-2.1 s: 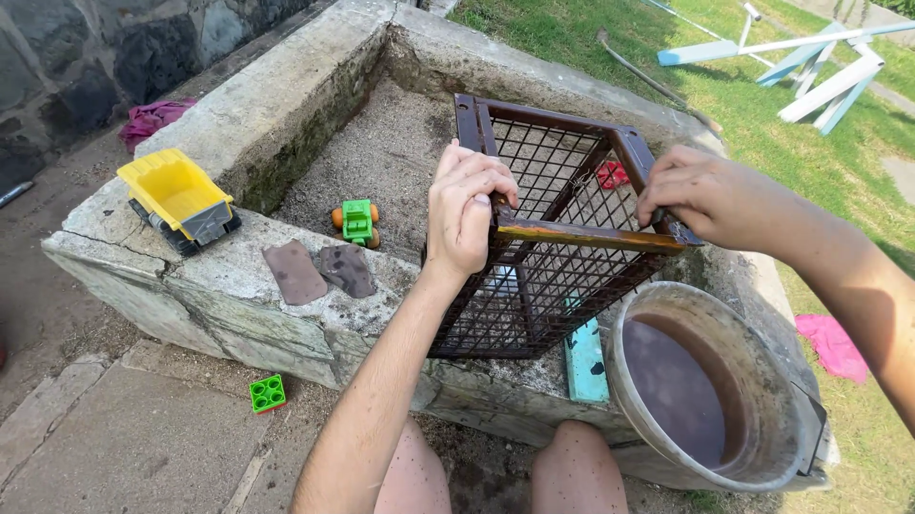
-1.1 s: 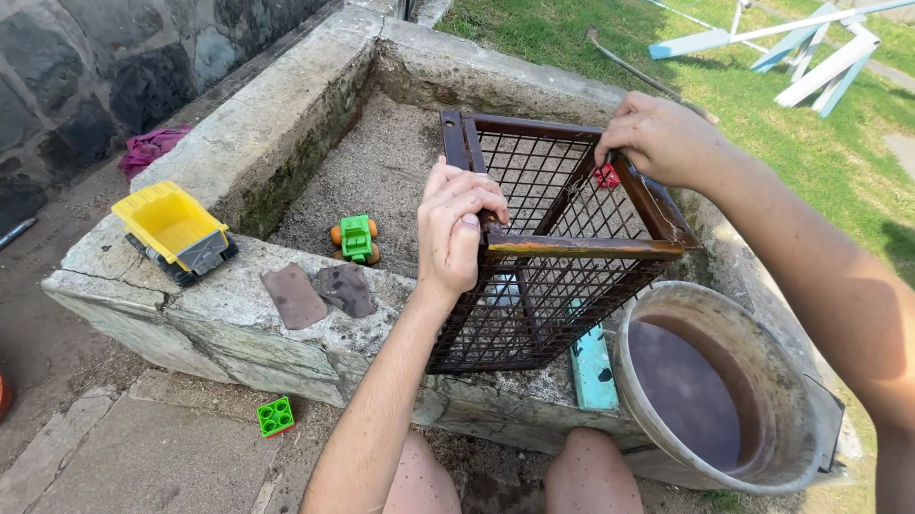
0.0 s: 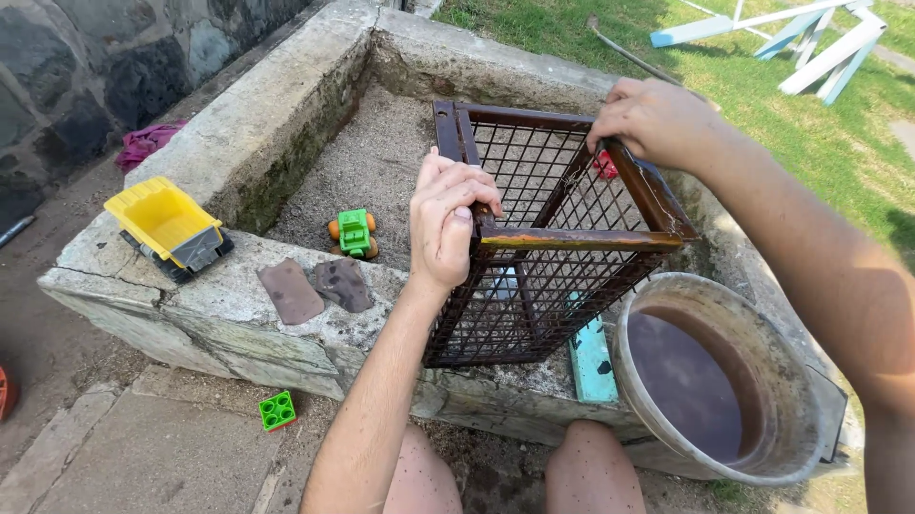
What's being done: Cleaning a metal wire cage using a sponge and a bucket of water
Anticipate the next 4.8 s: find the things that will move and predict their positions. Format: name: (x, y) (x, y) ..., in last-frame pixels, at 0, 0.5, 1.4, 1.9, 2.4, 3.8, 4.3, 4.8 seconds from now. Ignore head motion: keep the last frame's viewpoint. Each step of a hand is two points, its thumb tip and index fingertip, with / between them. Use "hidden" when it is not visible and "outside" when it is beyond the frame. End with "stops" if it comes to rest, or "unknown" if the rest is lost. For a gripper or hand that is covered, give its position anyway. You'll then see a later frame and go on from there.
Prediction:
brown metal wire cage: (540, 233) (549, 240) (564, 243) (560, 244) (562, 245) (552, 243) (476, 243) (512, 262)
thin dark scouring sponge: hidden hidden (726, 377) (713, 372) (700, 369) (617, 285) (604, 313) (593, 335)
left hand: (464, 204)/(497, 218) (459, 199)/(492, 220) (466, 203)/(493, 222) (466, 203)/(494, 220) (491, 222)/(518, 228) (497, 218)/(522, 222) (482, 164)/(500, 161) (480, 214)/(500, 212)
right hand: (615, 124)/(587, 147) (697, 232)/(667, 265) (704, 353)/(708, 344) (693, 371)/(708, 371) (688, 345)/(691, 330) (631, 297)/(631, 255) unknown

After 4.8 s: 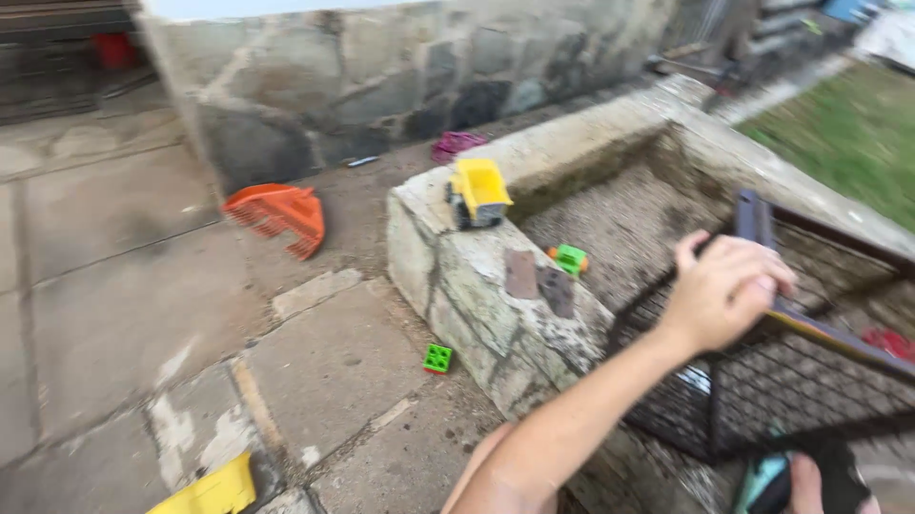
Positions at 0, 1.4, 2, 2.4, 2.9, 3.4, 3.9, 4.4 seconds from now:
brown metal wire cage: (772, 343) (906, 340) (913, 332) outside (904, 325) (894, 326) stops
thin dark scouring sponge: (826, 478) (777, 492) (720, 488) (796, 417) (842, 439) (673, 439) (686, 396) (791, 413)
left hand: (767, 281)/(788, 292) (823, 275)/(837, 298) (831, 274)/(848, 296) (834, 276)/(855, 300) (831, 276)/(848, 298) (799, 260)/(847, 296) (794, 254)/(829, 284) (800, 259)/(825, 289)
right hand: (810, 449)/(828, 445) (801, 501)/(813, 471) (730, 495)/(745, 465) (818, 434)/(820, 403) (871, 436)/(885, 427) (683, 455)/(682, 429) (703, 393)/(713, 379) (844, 411)/(864, 395)

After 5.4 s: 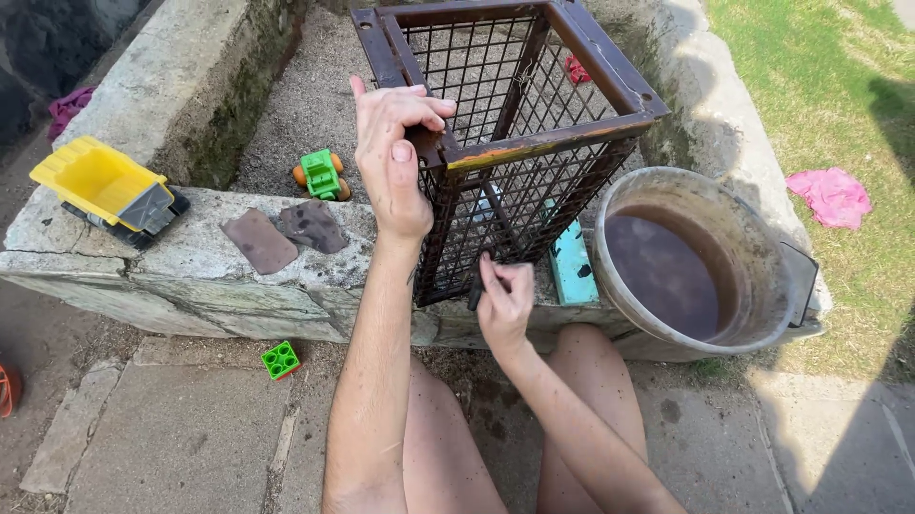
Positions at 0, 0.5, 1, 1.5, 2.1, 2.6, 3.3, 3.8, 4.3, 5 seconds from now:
brown metal wire cage: (503, 146) (506, 143) (508, 145) (509, 146) (510, 150) (503, 153) (529, 169) (512, 147) stops
thin dark scouring sponge: (478, 290) (537, 239) (485, 324) (549, 228) (568, 284) (605, 351) (737, 273) (699, 243) (691, 248) (749, 116)
left hand: (395, 151)/(442, 138) (399, 151)/(442, 138) (400, 152)/(441, 139) (399, 157)/(441, 141) (425, 130)/(454, 120) (679, 117)/(610, 119) (556, 176)/(541, 175) (479, 93)/(514, 106) (480, 126)/(477, 150) (496, 52)/(518, 77)
right hand: (488, 268)/(487, 255) (559, 218)/(570, 201) (499, 310)/(483, 290) (573, 212)/(575, 192) (585, 265)/(588, 246) (621, 323)/(626, 305) (745, 256)/(740, 236) (707, 249)/(690, 235) (701, 253)/(685, 242) (752, 113)/(730, 85)

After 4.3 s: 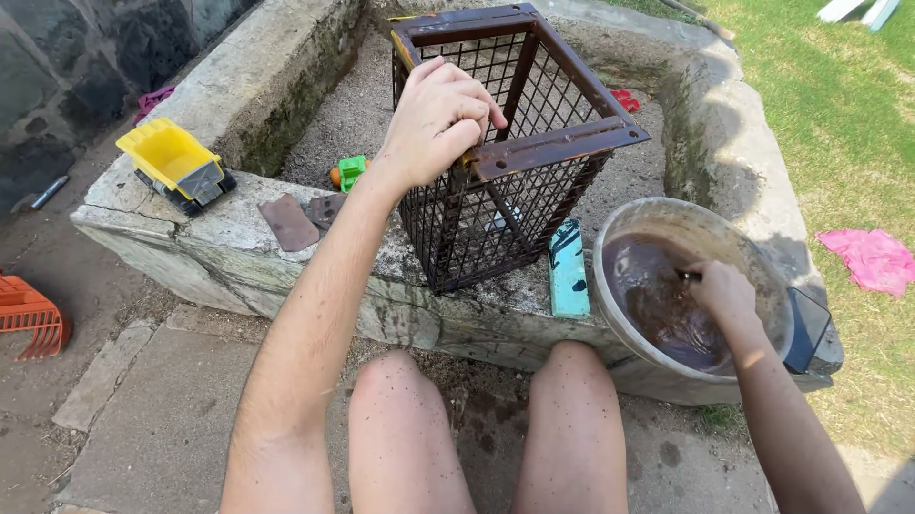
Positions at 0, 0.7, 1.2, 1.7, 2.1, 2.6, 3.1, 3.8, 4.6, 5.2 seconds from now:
brown metal wire cage: (503, 150) (495, 149) (500, 143) (505, 148) (502, 148) (507, 148) (498, 142) (497, 140) (486, 142) (485, 145)
thin dark scouring sponge: (689, 278) (703, 137) (491, 180) (692, 211) (731, 223) (703, 216) (571, 208) (527, 267) (511, 220) (498, 254)
left hand: (473, 127)/(471, 149) (479, 61)/(506, 89) (490, 83)/(509, 101) (494, 88)/(515, 109) (490, 90)/(514, 114) (513, 96)/(517, 120) (597, 142)/(557, 131) (596, 142)/(556, 133) (586, 100)/(534, 144) (583, 102)/(540, 142)
right hand: (697, 283)/(684, 273) (705, 134)/(688, 110) (521, 174)/(490, 172) (701, 210)/(690, 200) (736, 213)/(738, 197) (704, 209)/(703, 192) (581, 211)/(581, 183) (544, 260)/(547, 232) (527, 225)/(522, 198) (518, 246)/(514, 226)

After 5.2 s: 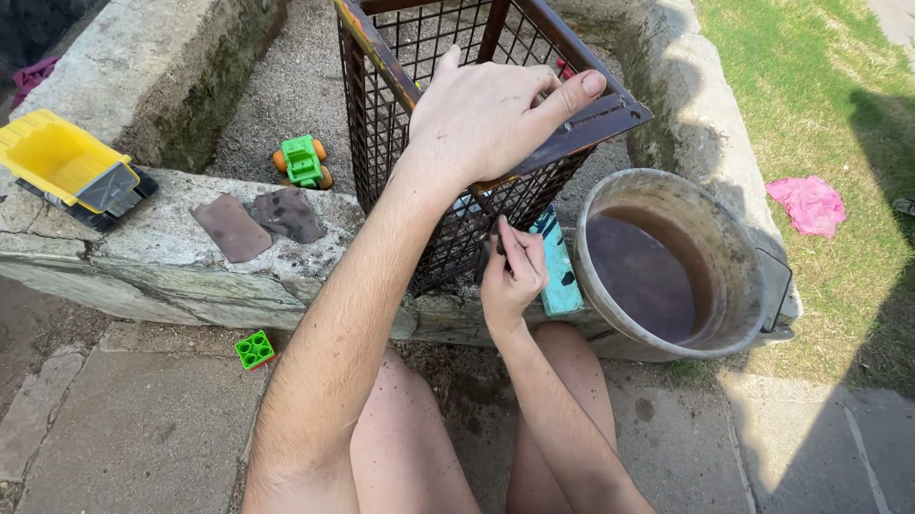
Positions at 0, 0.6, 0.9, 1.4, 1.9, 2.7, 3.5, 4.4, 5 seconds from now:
thin dark scouring sponge: (488, 251) (513, 246) (489, 275) (474, 252) (481, 237) (430, 285) (433, 302) (477, 267) (441, 301)
left hand: (600, 83)/(536, 127) (601, 81)/(544, 121) (599, 78)/(541, 120) (597, 81)/(548, 107) (595, 81)/(556, 108) (591, 68)/(542, 126) (587, 63)/(534, 123) (586, 65)/(539, 122) (582, 65)/(542, 122)
right hand: (507, 240)/(503, 219) (535, 219)/(536, 199) (507, 269)/(490, 237) (483, 247)/(483, 230) (498, 212)/(511, 190) (452, 279)/(437, 253) (444, 315)/(424, 293) (492, 255)/(496, 246) (445, 311)/(432, 301)

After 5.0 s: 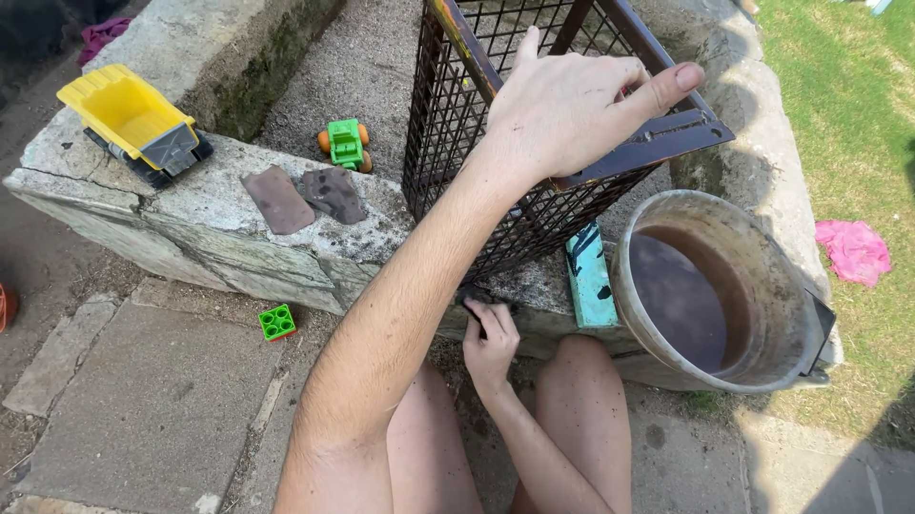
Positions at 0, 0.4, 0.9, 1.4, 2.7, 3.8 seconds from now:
thin dark scouring sponge: (475, 300) (461, 298) (465, 298) (512, 254) (511, 287) (488, 276)
left hand: (693, 76)/(623, 131) (697, 74)/(615, 129) (699, 80)/(625, 130) (701, 88)/(630, 130) (697, 83)/(642, 114) (696, 86)/(646, 113)
right hand: (477, 310)/(467, 299) (464, 298)/(456, 289) (470, 300)/(460, 293) (523, 243)/(537, 225) (520, 301)/(511, 269) (505, 279)/(495, 256)

